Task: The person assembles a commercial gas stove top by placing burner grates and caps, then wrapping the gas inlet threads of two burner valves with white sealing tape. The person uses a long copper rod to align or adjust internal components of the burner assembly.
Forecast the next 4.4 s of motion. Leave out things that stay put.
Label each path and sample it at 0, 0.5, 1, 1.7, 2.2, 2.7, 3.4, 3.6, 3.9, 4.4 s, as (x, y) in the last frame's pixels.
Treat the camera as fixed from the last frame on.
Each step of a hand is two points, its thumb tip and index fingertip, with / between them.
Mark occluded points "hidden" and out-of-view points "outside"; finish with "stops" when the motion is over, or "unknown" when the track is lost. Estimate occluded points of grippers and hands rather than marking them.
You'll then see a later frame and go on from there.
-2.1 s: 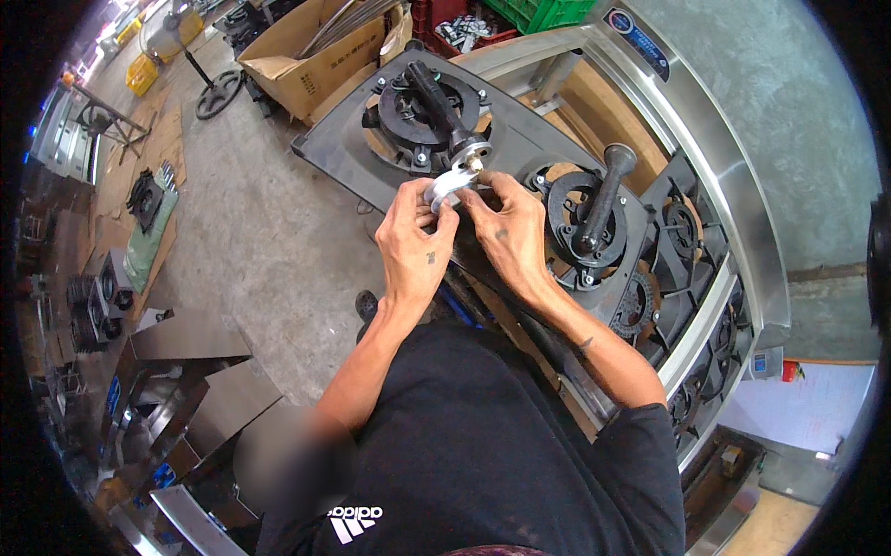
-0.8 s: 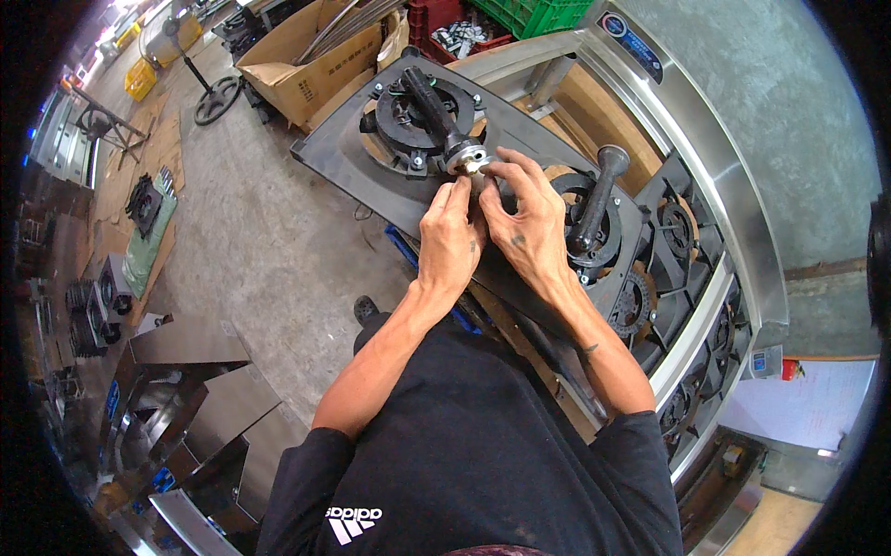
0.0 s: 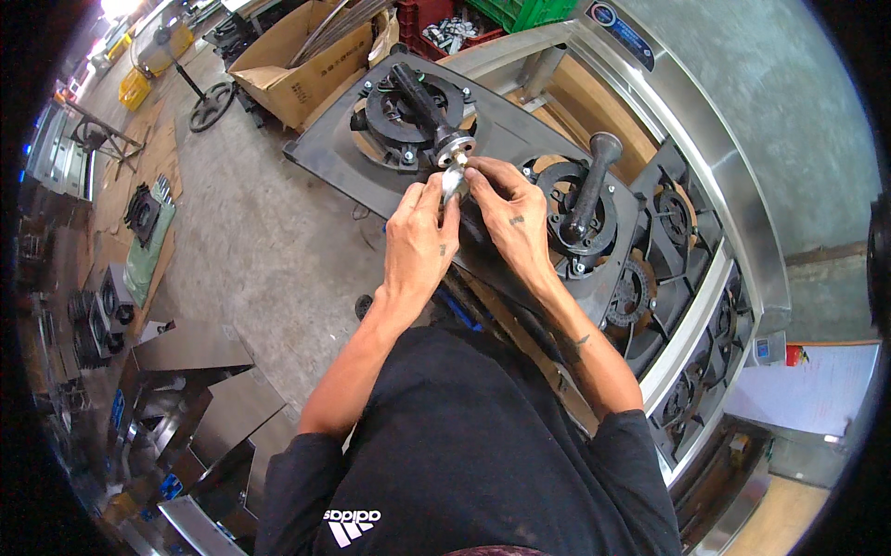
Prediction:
roll of white sealing tape: (450, 186) (434, 183) (437, 185) (437, 201) (442, 206) (446, 207) (439, 194) (442, 197) (470, 143) (494, 127)
left hand: (450, 199)/(445, 176) (421, 203)/(423, 173) (417, 199)/(423, 167) (402, 203)/(428, 171) (440, 154)/(484, 165) (443, 154)/(485, 166) (415, 220)/(419, 191) (410, 215)/(416, 189) (470, 153)/(452, 144) (532, 105)/(498, 125)
right hand: (473, 174)/(470, 163) (461, 176)/(457, 175) (466, 178)/(464, 178) (471, 176)/(469, 179) (479, 177)/(468, 177) (483, 178)/(473, 178) (480, 172)/(468, 177) (491, 184)/(468, 187) (485, 183)/(510, 151) (479, 132)/(530, 107)

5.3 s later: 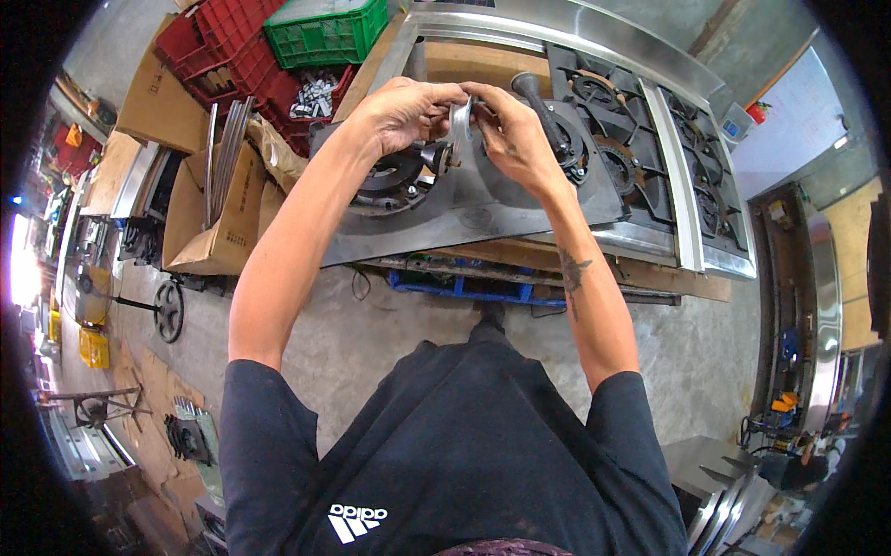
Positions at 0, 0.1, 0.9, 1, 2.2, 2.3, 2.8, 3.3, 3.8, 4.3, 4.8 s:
roll of white sealing tape: (459, 121) (461, 121) (463, 144) (465, 146) (458, 178) (453, 186) (458, 192) (442, 220) (448, 205) hidden hidden
left hand: (467, 89)/(460, 106) (472, 87)/(466, 103) (472, 123)/(452, 137) (470, 128)/(452, 140) (452, 167)/(457, 153) stops
right hand: (477, 112)/(465, 82) (479, 112)/(470, 88) (473, 136)/(473, 134) (475, 141)/(477, 137) (469, 174)/(463, 156) (468, 176)/(463, 159) (468, 192)/(457, 176) (449, 181)/(456, 189) (436, 201)/(476, 174) (454, 175)/(461, 177) (454, 170)/(458, 175)

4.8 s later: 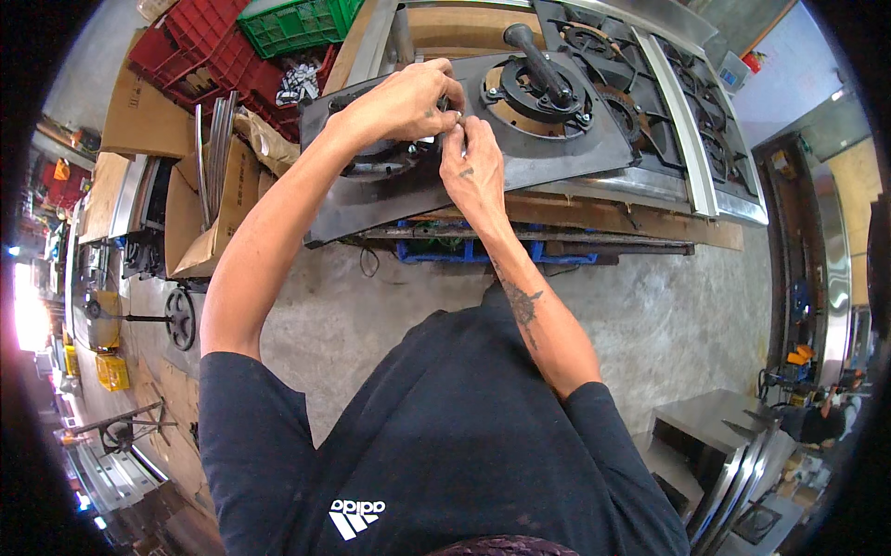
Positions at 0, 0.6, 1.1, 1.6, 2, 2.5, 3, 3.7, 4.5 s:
roll of white sealing tape: hidden (495, 224) (495, 241) (507, 231) (538, 203) (571, 178) (617, 133) (576, 55) (570, 61)
left hand: (450, 118)/(453, 106) (445, 122)/(448, 106) (462, 97)/(437, 108) (451, 37)/(452, 38) (551, 239)/(531, 169) (590, 202)/(557, 157) (579, 151)/(549, 105) (342, 119)/(358, 125) (360, 105)/(377, 129)
right hand: (454, 126)/(458, 132) (502, 182)/(499, 190) (506, 197)/(499, 211) (516, 189)/(509, 202) (555, 165)/(539, 173) (581, 147)/(571, 150) (624, 101)/(612, 106) (569, 24)/(555, 35) (552, 36)/(546, 46)

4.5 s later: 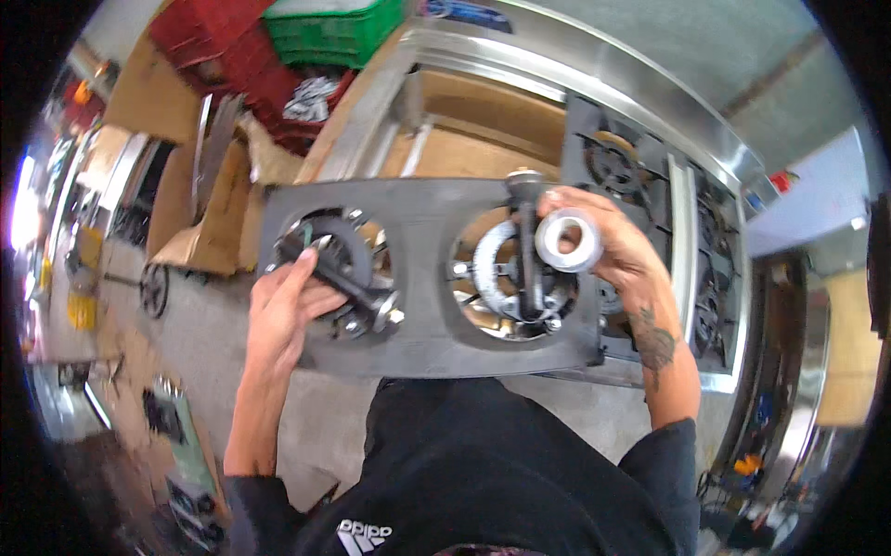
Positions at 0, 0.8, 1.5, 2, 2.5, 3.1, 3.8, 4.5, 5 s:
roll of white sealing tape: (568, 240) (591, 433) (459, 424) (498, 483) (583, 424) (548, 444) (516, 436) (547, 423) (568, 412)
dark two-burner stove plate: (425, 272) (508, 222) (534, 264) (515, 248) (549, 301) stops
left hand: (309, 248)/(329, 266) (481, 67)/(458, 100) (627, 192)/(597, 186) (626, 192)/(597, 172) (623, 339)/(598, 303) (557, 468)/(543, 416) (528, 446)/(518, 413) (545, 421)/(547, 409) (528, 405)/(527, 393)
right hand: (559, 199)/(548, 209) (639, 379)/(602, 379) (509, 401)/(483, 389) (544, 451)/(519, 440) (607, 396)/(590, 390) (567, 412)/(547, 405) (525, 418)/(516, 406) (545, 417)/(533, 405) (554, 422)/(554, 390)

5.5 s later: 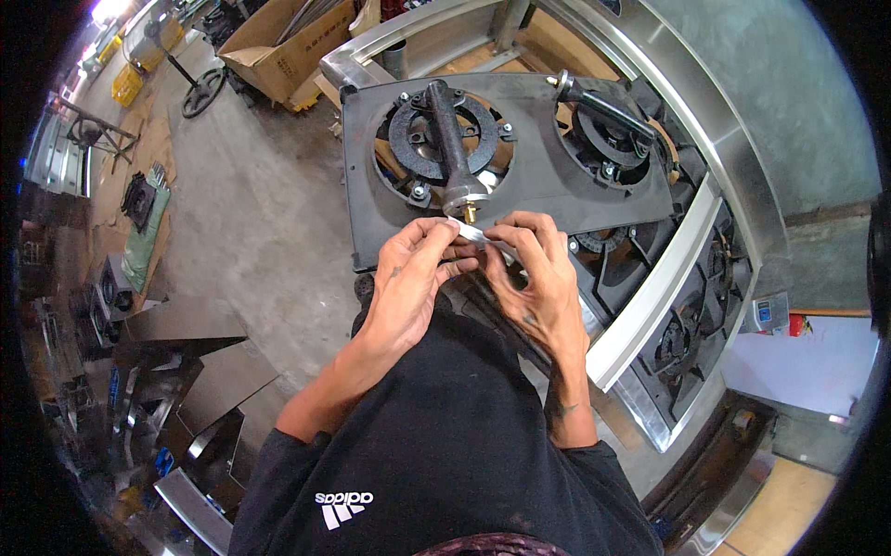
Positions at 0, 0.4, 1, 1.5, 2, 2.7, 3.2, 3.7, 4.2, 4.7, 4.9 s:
roll of white sealing tape: (507, 260) (512, 268) (505, 270) (492, 276) (482, 276) (507, 226) stops
left hand: (447, 225)/(460, 226) (447, 236)/(452, 234) (463, 233)/(464, 226) (474, 238)/(476, 232) (455, 245)/(459, 234) (449, 225)/(450, 212) (438, 221)/(434, 205) (454, 216)/(459, 224) (456, 219)/(463, 223) (447, 229)/(455, 221) (452, 228)/(460, 218)
right hand: (491, 259)/(493, 232) (494, 267)/(492, 244) (484, 269)/(505, 235) (482, 294)/(504, 261) (492, 274)/(499, 245) (514, 238)/(490, 208) (508, 241)/(494, 206) (512, 236)/(495, 205) (514, 240)/(497, 204) (512, 246)/(497, 206) (519, 236)/(495, 208)

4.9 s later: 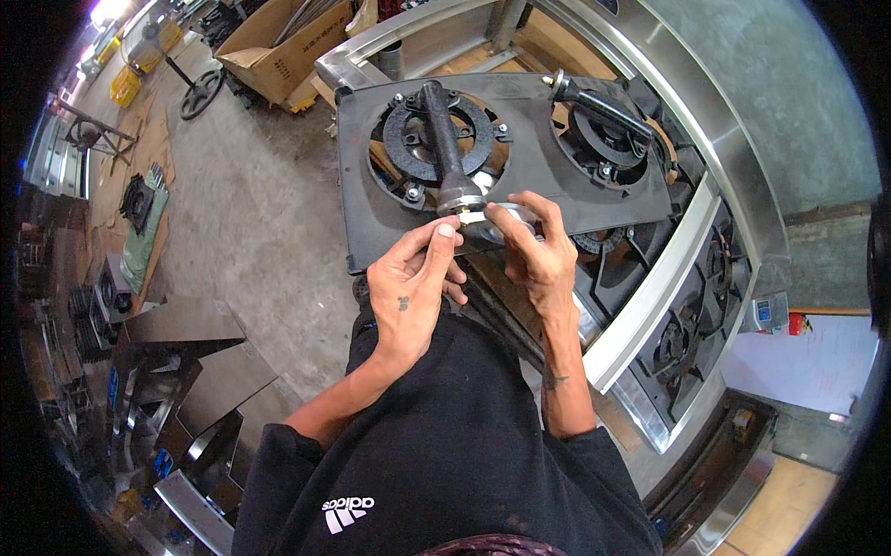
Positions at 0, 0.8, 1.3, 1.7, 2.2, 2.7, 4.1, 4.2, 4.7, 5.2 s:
roll of white sealing tape: (508, 222) (493, 235) (483, 235) (477, 239) (472, 235) (452, 237) (426, 220) (418, 212) (452, 202) hidden
left hand: (447, 230)/(455, 220) (455, 243)/(453, 219) (454, 244)/(460, 212) (461, 248)/(461, 214) (456, 248)/(457, 216) (438, 251)/(464, 216) (401, 242)/(441, 218) (394, 241)/(440, 216) (422, 228)/(468, 200) (475, 225)/(488, 207)
right hand: (515, 237)/(491, 209) (489, 251)/(479, 217) (494, 243)/(487, 213) (492, 240)/(489, 210) (479, 245)/(486, 216) (466, 248)/(471, 221) (466, 214)/(447, 232) stops

